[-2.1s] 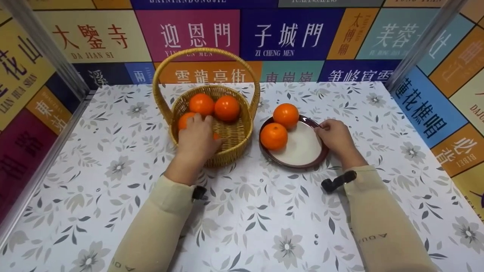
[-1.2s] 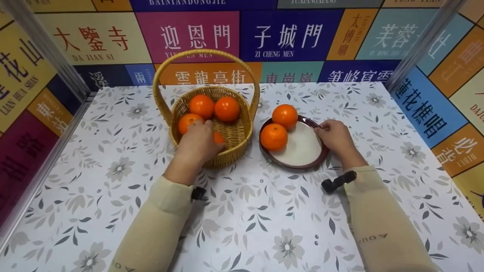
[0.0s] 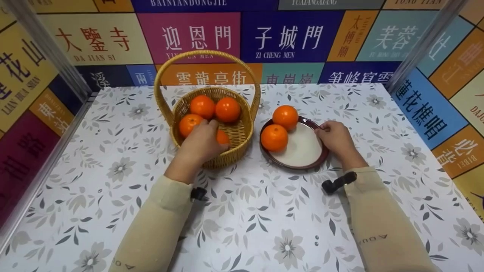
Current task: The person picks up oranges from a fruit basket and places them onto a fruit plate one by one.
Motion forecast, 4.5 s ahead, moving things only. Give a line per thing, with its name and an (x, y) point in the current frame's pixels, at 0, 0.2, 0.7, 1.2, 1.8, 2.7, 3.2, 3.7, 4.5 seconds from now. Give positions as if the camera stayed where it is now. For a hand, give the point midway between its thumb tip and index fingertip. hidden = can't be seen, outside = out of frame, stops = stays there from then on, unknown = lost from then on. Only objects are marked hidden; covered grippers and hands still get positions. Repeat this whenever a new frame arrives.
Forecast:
orange: (216, 138) (218, 135) (227, 126) (246, 127) (269, 138) (277, 146) (281, 145) (281, 145) (287, 145)
left hand: (228, 131) (229, 131) (237, 120) (256, 121) (281, 133) (288, 141) (293, 141) (294, 140) (276, 131)

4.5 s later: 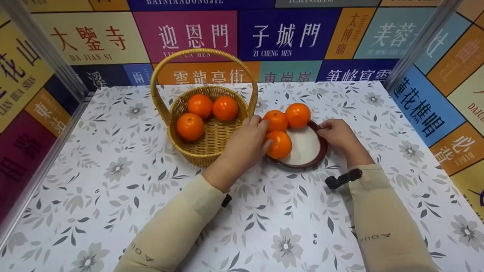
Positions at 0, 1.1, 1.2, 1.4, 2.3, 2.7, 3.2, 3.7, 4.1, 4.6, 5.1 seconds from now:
orange: (190, 126) (190, 126) (190, 126) (190, 126) (191, 125) (193, 128) (195, 129) (201, 126) (213, 122) (229, 121) (253, 127)
left hand: (273, 130) (235, 114) (230, 112) (224, 111) (205, 119) (205, 122) (207, 123) (214, 121) (225, 117) (242, 115) (266, 121)

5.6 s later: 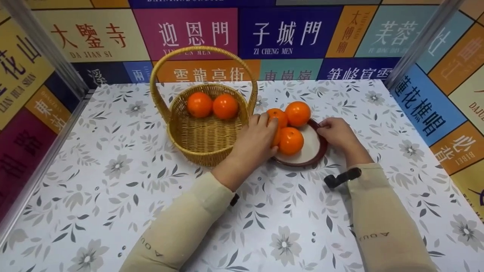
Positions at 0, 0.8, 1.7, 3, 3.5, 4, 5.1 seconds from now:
orange: (268, 134) (275, 140) (280, 143) (286, 145) stops
left hand: (281, 130) (287, 135) (294, 138) (299, 139) (283, 131) (259, 114) (222, 81)

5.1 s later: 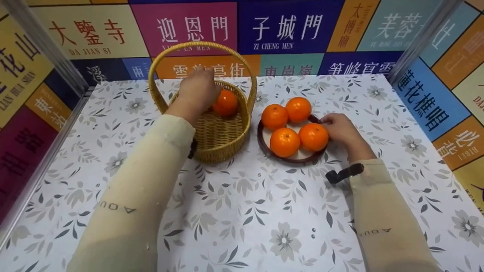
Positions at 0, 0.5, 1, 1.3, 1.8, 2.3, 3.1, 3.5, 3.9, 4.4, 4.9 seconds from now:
orange: (199, 101) (199, 101) (202, 103) (201, 102) (202, 105) (201, 107) (212, 97) (226, 98) (240, 106) (253, 115) (264, 122)
left hand: (222, 77) (214, 80) (211, 95) (212, 94) (213, 99) (211, 105) (226, 92) (239, 94) (253, 101) (267, 109) (276, 116)

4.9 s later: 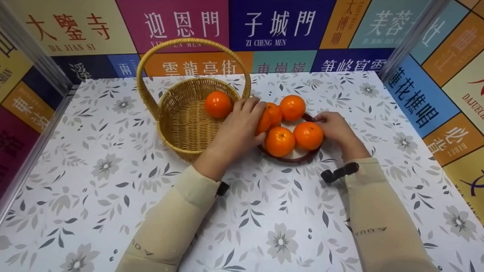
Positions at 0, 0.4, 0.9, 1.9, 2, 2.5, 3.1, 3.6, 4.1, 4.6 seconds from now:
orange: (259, 122) (264, 128) (264, 133) stops
left hand: (270, 115) (274, 124) (273, 128) (278, 129) (276, 129) (271, 127) (273, 126) (264, 118) (253, 105) (234, 89)

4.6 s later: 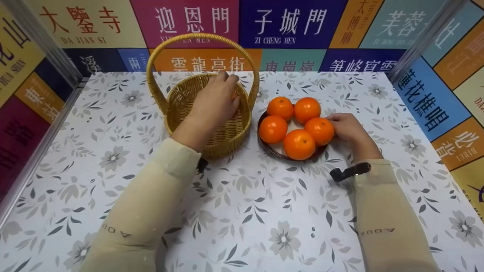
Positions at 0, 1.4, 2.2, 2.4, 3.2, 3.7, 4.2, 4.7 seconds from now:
orange: (225, 100) (225, 100) (227, 104) (227, 103) (227, 102) (228, 99) (228, 93) (235, 99)
left hand: (242, 85) (241, 73) (238, 90) (238, 94) (238, 98) (239, 95) (239, 87) (246, 95)

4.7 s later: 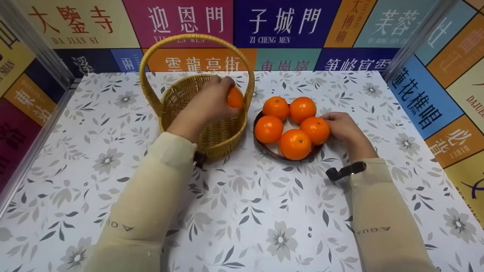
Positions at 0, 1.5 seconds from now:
orange: (230, 99) (240, 109)
left hand: (241, 96) (251, 106)

